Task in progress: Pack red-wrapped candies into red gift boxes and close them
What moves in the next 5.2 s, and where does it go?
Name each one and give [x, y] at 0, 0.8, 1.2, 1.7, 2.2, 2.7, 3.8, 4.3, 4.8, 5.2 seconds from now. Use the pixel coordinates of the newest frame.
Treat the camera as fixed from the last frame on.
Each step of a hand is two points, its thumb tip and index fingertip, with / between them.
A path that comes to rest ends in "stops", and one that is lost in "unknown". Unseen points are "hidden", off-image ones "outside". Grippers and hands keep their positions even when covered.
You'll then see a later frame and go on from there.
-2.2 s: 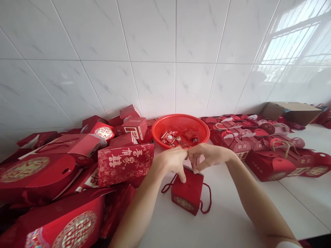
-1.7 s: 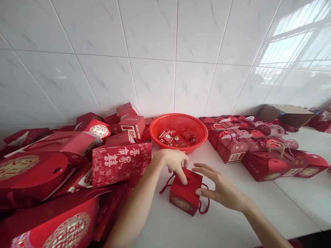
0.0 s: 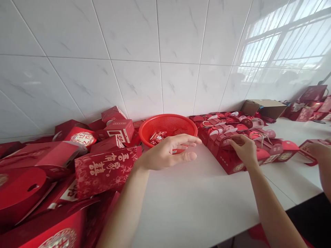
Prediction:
flat red floral box with gold characters: [106, 172] [105, 173] [117, 126] [120, 112] [132, 122] stops
red gift box with white double-happiness label: [119, 132] [119, 132] [119, 132] [119, 132] [120, 132] [156, 139] [168, 181] [167, 180] [167, 181] [168, 179]
left hand: [198, 156]/[202, 143] [216, 227]/[227, 193] [210, 212]/[223, 184] [210, 211]/[221, 184] [202, 200]/[211, 176] [141, 124]/[146, 121] [165, 165]/[168, 166] [157, 166]/[173, 157] [148, 170]/[160, 155] [154, 169]/[164, 159]
right hand: [229, 139]/[229, 139] [127, 165]/[137, 161] [134, 123]/[150, 128] [114, 123]/[118, 119] [116, 134]/[121, 116] [167, 144]/[166, 122] [172, 172]/[168, 170] [172, 181]/[179, 172] [176, 195]/[181, 173] [170, 141]/[174, 138]

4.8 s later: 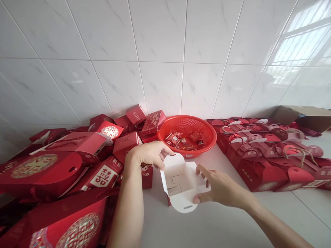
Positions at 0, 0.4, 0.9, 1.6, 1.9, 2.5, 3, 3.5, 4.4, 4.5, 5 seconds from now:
red gift box with white double-happiness label: [182, 185] [183, 182] [182, 182] [182, 182] [182, 182] [182, 182] [182, 182] [182, 182] [182, 182] [182, 182] [188, 179]
handful of red-wrapped candies: hidden hidden [181, 139] [184, 129] [180, 130] [179, 130] [182, 129] [182, 134] [187, 162] [188, 172] [185, 178]
left hand: [165, 170]/[176, 156] [171, 170]/[180, 162] [176, 162]/[179, 146] [188, 132]/[185, 131] [183, 129]/[179, 128] [182, 128]/[178, 126] [187, 131]/[185, 125] [185, 135]/[186, 128] [185, 165]/[188, 167] [185, 169]/[190, 167] [177, 177]/[185, 156]
right hand: [192, 202]/[197, 179] [187, 143]/[191, 141] [183, 145]/[180, 142] [183, 136]/[182, 130] [185, 136]/[184, 128] [189, 130]/[192, 122] [193, 128]/[195, 120] [194, 128]/[194, 123] [195, 166]/[189, 161] [199, 165]/[189, 159] [207, 166]/[201, 162]

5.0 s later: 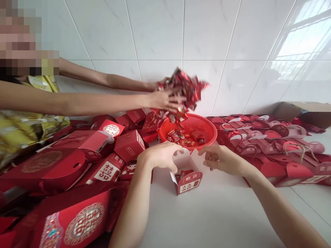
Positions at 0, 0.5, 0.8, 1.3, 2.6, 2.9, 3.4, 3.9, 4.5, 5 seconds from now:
red gift box with white double-happiness label: [186, 175] [186, 174] [186, 174] [182, 173] [185, 178] [191, 180] [193, 178] stops
red and white wrapped candy: hidden [199, 137] [197, 137] [188, 141] hidden hidden hidden hidden hidden hidden
left hand: [175, 173]/[184, 153] [177, 174]/[184, 155] [176, 172]/[183, 155] [172, 166]/[180, 153] unknown
right hand: [205, 162]/[199, 158] [199, 141]/[198, 134] [198, 142]/[197, 137] [189, 149]/[186, 141] [197, 165]/[193, 152] [192, 168]/[188, 152] [196, 167]/[193, 151] [198, 178]/[198, 167] [198, 172]/[201, 167] [194, 172]/[195, 165]

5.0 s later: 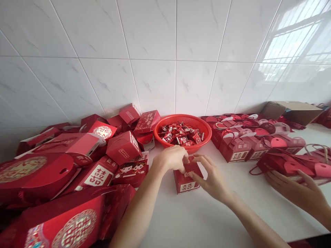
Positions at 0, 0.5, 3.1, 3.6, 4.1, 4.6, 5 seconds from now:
red gift box with white double-happiness label: [188, 177] [192, 181] hidden hidden [286, 159] stops
plain red gift box with gold emblem: [124, 147] [124, 147] [121, 149] [125, 128] [180, 122] [168, 147] [177, 166]
left hand: [183, 174]/[186, 165] [193, 168]/[193, 175] [193, 162]/[202, 163] [162, 134]/[171, 133] [168, 129]/[158, 109] [159, 134]/[157, 143] [173, 145]/[182, 146]
right hand: [190, 171]/[190, 165] [188, 182]/[192, 168] [144, 147]/[144, 142] [142, 129]/[143, 117] [197, 123]/[187, 120] [193, 128]/[188, 125] [184, 154]/[175, 139]

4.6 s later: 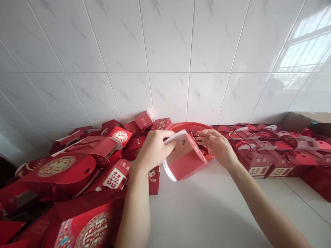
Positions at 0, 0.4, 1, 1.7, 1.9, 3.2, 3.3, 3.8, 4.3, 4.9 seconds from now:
plain red gift box with gold emblem: [184, 156] [191, 175] [186, 174] [187, 182] [191, 182] stops
left hand: [175, 142]/[174, 150] [188, 154]/[197, 155] [187, 153]/[194, 157] [188, 165]/[192, 159] [194, 165]/[198, 160] [193, 139]/[191, 133] [193, 139]/[191, 133] [191, 135]/[187, 135] [190, 139]/[185, 132] [185, 132]/[182, 134]
right hand: [209, 137]/[203, 135] [199, 164]/[191, 148] [195, 183]/[186, 156] [205, 147]/[203, 142] [204, 152]/[204, 146] [195, 138]/[200, 138] [195, 138]/[200, 139] [193, 141]/[190, 136] [199, 138]/[192, 130] [201, 146]/[206, 147]

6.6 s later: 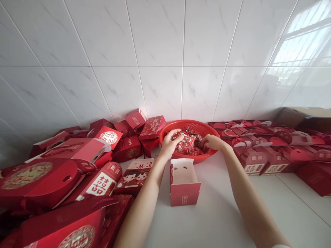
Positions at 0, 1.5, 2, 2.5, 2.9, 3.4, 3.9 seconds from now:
handful of red-wrapped candies: [185, 143] [184, 138] [180, 137] stops
left hand: [185, 135]/[182, 131] [184, 138]/[181, 128] [179, 134]/[176, 125] stops
right hand: [209, 146]/[202, 149] [197, 128]/[196, 129] [195, 153]/[194, 150] [197, 152]/[195, 151] [199, 143]/[192, 145] [185, 143]/[186, 142] [190, 139]/[186, 136]

